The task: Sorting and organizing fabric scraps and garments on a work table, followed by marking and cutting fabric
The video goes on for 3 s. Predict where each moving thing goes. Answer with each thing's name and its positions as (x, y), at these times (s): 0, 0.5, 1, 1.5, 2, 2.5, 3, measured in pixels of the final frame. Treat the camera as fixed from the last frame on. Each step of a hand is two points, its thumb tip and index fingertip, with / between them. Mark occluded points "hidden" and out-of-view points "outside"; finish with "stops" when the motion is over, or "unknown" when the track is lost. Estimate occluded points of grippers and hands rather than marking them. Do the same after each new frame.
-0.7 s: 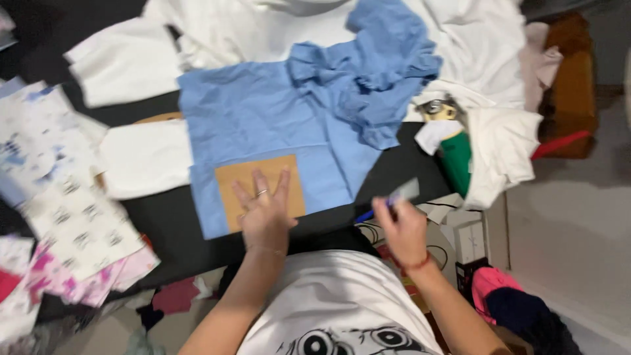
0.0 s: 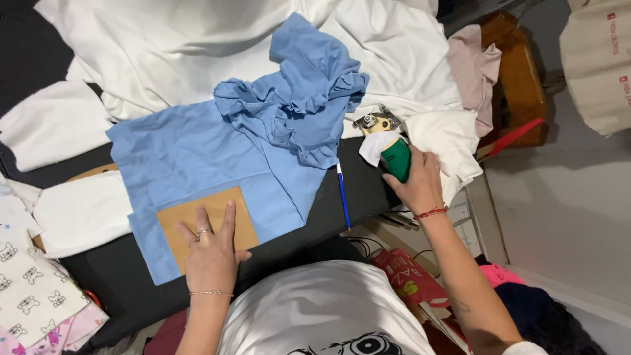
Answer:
brown cardboard square template: (207, 228) (207, 228) (207, 228) (207, 229) (4, 183) outside outside
green electric fabric cutter: (392, 153) (392, 153) (390, 151) (400, 206) (359, 270) (227, 342) (198, 340)
left hand: (250, 254)/(229, 203) (250, 255)/(229, 202) (252, 255)/(231, 202) (249, 255)/(229, 209) outside (69, 223)/(53, 187) (122, 283)/(114, 294)
right hand: (387, 177)/(411, 145) (402, 129)/(405, 129) (384, 171)/(410, 146) (391, 215)/(401, 193) (339, 292)/(341, 256) outside/(219, 335) outside/(194, 326)

